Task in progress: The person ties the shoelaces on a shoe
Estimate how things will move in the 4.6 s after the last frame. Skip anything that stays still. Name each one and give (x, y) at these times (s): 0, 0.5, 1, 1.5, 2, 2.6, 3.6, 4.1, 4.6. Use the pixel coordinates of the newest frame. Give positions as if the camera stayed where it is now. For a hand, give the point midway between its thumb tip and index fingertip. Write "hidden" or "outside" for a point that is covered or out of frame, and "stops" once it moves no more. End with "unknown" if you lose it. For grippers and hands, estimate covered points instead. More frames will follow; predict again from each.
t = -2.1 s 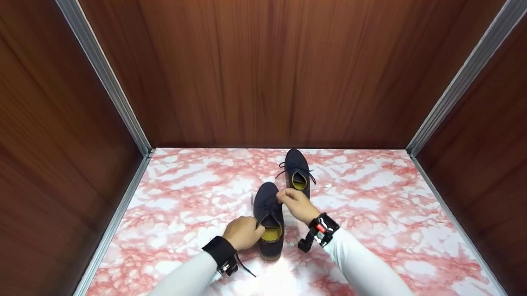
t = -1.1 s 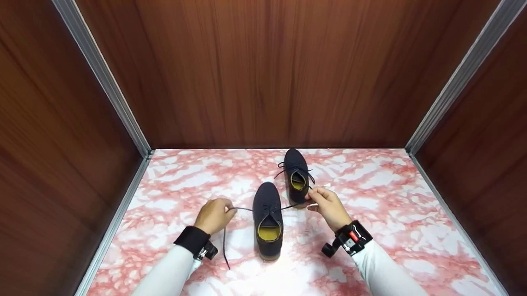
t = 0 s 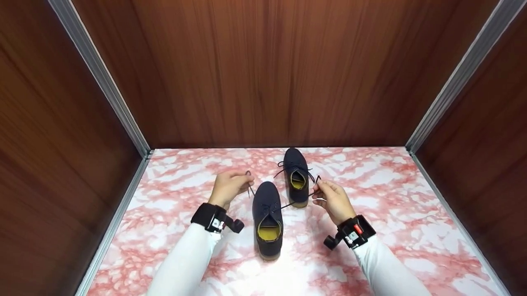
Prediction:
left hand: (257, 172) (273, 172) (268, 188) (276, 184) (281, 186) (284, 201) (277, 199) stops
right hand: (319, 182) (318, 183) (315, 182) (313, 180) (313, 181) (296, 167) (297, 174) (300, 189) (290, 206)

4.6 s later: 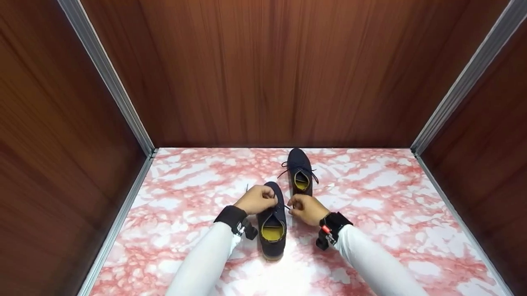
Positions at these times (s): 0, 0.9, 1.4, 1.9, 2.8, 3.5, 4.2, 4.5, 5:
right hand: (294, 206) (310, 203) (324, 194) (320, 194) (294, 199) (280, 206) (289, 212) (295, 199) (281, 195)

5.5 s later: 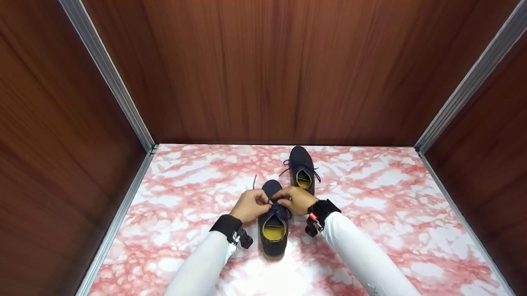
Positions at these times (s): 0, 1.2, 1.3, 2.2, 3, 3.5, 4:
left hand: (273, 203) (271, 205) (271, 205) (271, 203) (268, 191) (261, 180) (257, 183)
right hand: (279, 198) (281, 200) (280, 200) (295, 167) (294, 176) (300, 171) (315, 168)

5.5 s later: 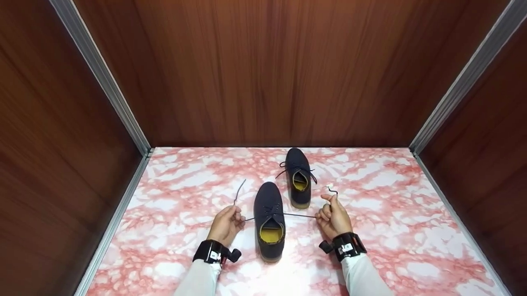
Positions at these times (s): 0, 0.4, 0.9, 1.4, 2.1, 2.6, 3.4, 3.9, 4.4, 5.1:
left hand: (241, 205) (241, 206) (243, 206) (248, 207) (248, 208) (248, 208) (250, 203) (249, 203) (253, 206) (253, 208)
right hand: (334, 193) (330, 198) (327, 199) (322, 200) (324, 200) (323, 200) (312, 185) (296, 174) (278, 169) (270, 182)

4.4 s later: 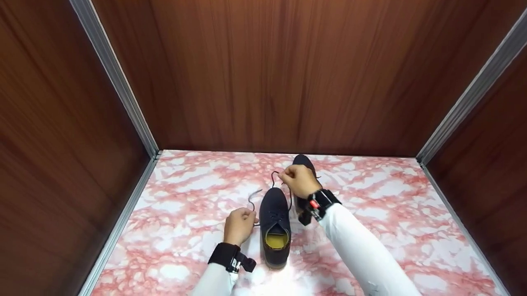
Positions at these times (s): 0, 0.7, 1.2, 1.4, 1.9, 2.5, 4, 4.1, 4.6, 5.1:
dark shoelace: (276, 219) (275, 218) (269, 215) (267, 217) (267, 215) (266, 211) (273, 212) stops
right hand: (285, 175) (277, 187) (274, 214) (273, 220) (275, 224) (275, 214) (282, 206) (282, 206) (286, 205) (286, 203)

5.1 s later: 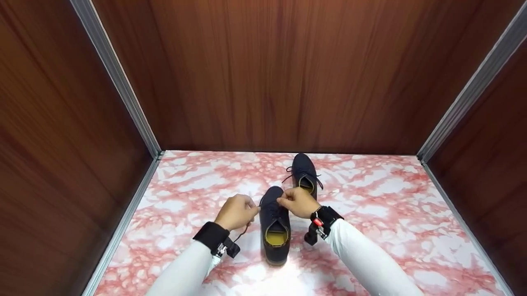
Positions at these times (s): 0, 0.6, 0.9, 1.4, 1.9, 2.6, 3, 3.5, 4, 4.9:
left hand: (262, 208) (275, 203) (279, 209) (268, 206) (277, 199) (274, 202) (272, 204) (269, 205) (270, 210) (274, 212)
right hand: (286, 201) (287, 201) (288, 200) (287, 201) (284, 200) (287, 204) (282, 221) (283, 219) (289, 216) (291, 211)

